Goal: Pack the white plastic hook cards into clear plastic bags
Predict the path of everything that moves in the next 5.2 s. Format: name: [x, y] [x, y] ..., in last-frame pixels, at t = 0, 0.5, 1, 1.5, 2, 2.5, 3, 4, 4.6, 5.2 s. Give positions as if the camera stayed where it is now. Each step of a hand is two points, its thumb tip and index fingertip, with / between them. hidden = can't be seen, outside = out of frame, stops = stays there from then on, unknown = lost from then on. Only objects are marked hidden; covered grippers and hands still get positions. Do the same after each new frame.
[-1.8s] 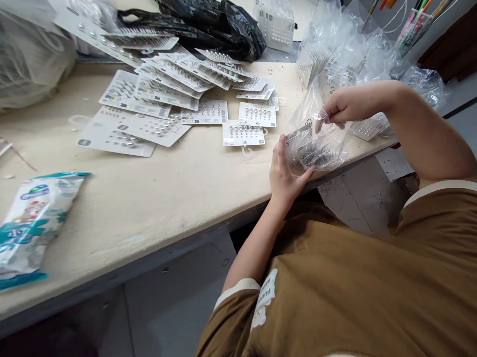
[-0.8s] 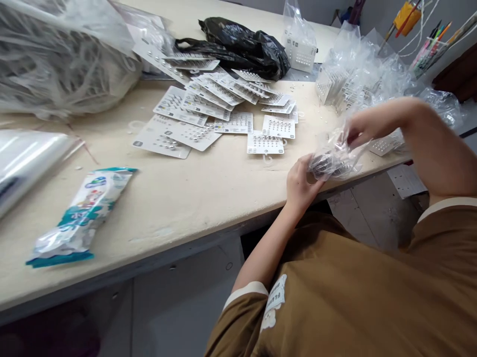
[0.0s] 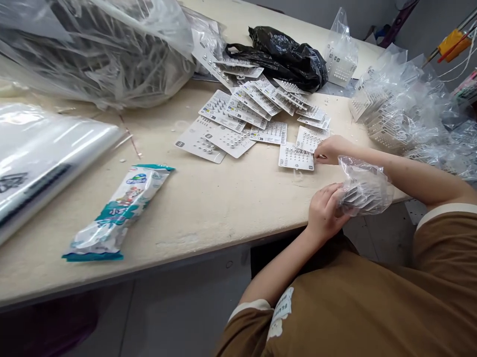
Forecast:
stack of white hook cards: [310, 141] [308, 140] [305, 141] [294, 152] [295, 146] [319, 145] [323, 85] [318, 108] [331, 52] [312, 112]
right hand: [319, 157]/[320, 162] [314, 157]/[312, 158] [308, 155]/[310, 158] [298, 175]/[298, 175] [291, 173]/[297, 176] [325, 139]/[331, 143] [334, 88]/[341, 91] [324, 128]/[325, 128] [345, 84]/[347, 83] [325, 129]/[324, 129]

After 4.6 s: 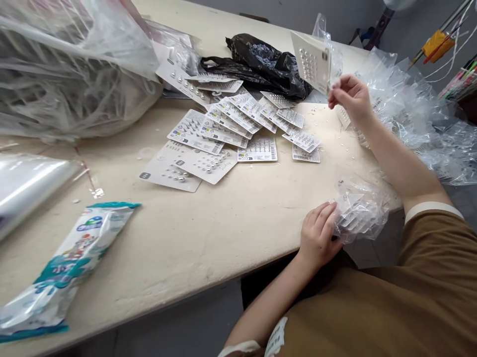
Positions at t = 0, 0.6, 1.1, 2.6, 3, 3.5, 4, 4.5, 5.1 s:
stack of white hook cards: [312, 62] [300, 123] [309, 124] [303, 127] [302, 124] [298, 117] [295, 120] [307, 129] [309, 91]
right hand: [329, 96]/[332, 94] [314, 140]/[313, 140] [331, 120]/[330, 124] [316, 146]/[316, 146] [314, 145]/[314, 145] [317, 132]/[321, 135] [309, 140]/[309, 141] [328, 125]/[331, 127] [329, 111]/[333, 115]

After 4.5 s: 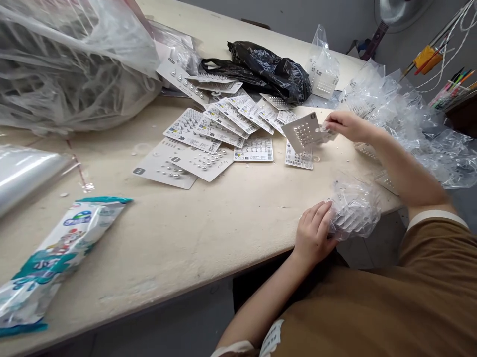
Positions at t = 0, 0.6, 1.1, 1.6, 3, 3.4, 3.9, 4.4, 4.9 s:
stack of white hook cards: [304, 132] [306, 95] [307, 147] hidden [321, 139] stops
single white hook card: [299, 157] [299, 157] [299, 157] hidden [323, 141] stops
left hand: [342, 229]/[336, 210] [344, 230]/[336, 211] [343, 231]/[337, 211] [342, 226]/[334, 208] [330, 226]/[325, 204] [331, 225]/[326, 203] stops
right hand: [324, 128]/[327, 130] [325, 115]/[328, 119] [320, 169]/[321, 168] unknown

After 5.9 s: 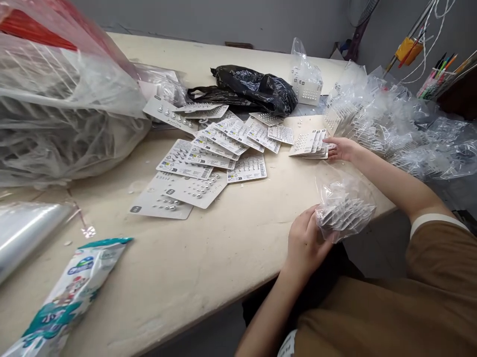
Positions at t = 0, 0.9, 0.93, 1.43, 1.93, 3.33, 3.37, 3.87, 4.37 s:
clear plastic bag of hook cards: [344, 210] [331, 191] [332, 191] [341, 224] [362, 254] [349, 208] [349, 206] [306, 207] [297, 200]
stack of white hook cards: [310, 145] [333, 127] [335, 127] [453, 152] outside [339, 180] [339, 179] [339, 181] [324, 174]
left hand: [335, 230]/[327, 210] [326, 216]/[318, 202] [325, 216]/[319, 202] [330, 251]/[329, 227] [364, 263]/[330, 238] [344, 217]/[349, 197] [344, 214]/[348, 195] [352, 217]/[351, 197] [354, 230]/[343, 196]
right hand: [321, 139]/[323, 143] [346, 133]/[345, 117] [350, 131]/[349, 114] [460, 189]/outside [451, 240]/outside [341, 203]/[325, 194] [339, 202]/[322, 194] [332, 208]/[327, 201] [320, 196]/[316, 190]

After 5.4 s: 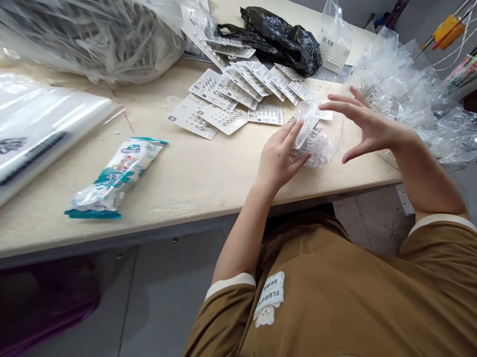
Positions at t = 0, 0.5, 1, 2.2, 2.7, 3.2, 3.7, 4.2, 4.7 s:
clear plastic bag of hook cards: [313, 139] [319, 149] [325, 155] [323, 148] [319, 145] stops
left hand: [312, 157]/[306, 123] [300, 118]/[303, 110] [306, 133]/[308, 134] [292, 160]/[293, 131] [290, 160]/[292, 131] [290, 161]/[293, 132] [290, 162]/[293, 132] stops
right hand: [332, 148]/[322, 111] [341, 116]/[345, 122] [358, 158]/[349, 144] [378, 117]/[338, 141] [351, 116]/[324, 130] [356, 108]/[333, 128] [361, 113]/[329, 138] [358, 113]/[334, 142] [373, 105]/[346, 136]

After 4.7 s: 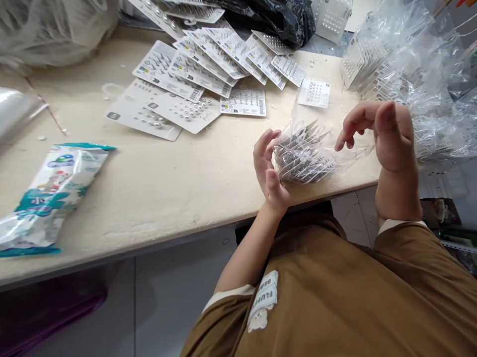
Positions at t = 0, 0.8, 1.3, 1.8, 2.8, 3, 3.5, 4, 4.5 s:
right hand: [386, 100]/[343, 139] [386, 107]/[342, 122] [349, 122]/[316, 124] [363, 114]/[328, 122] [352, 141]/[318, 149] [361, 130]/[326, 146] [368, 126]/[338, 149] [382, 129]/[345, 149] [342, 129]/[332, 132]

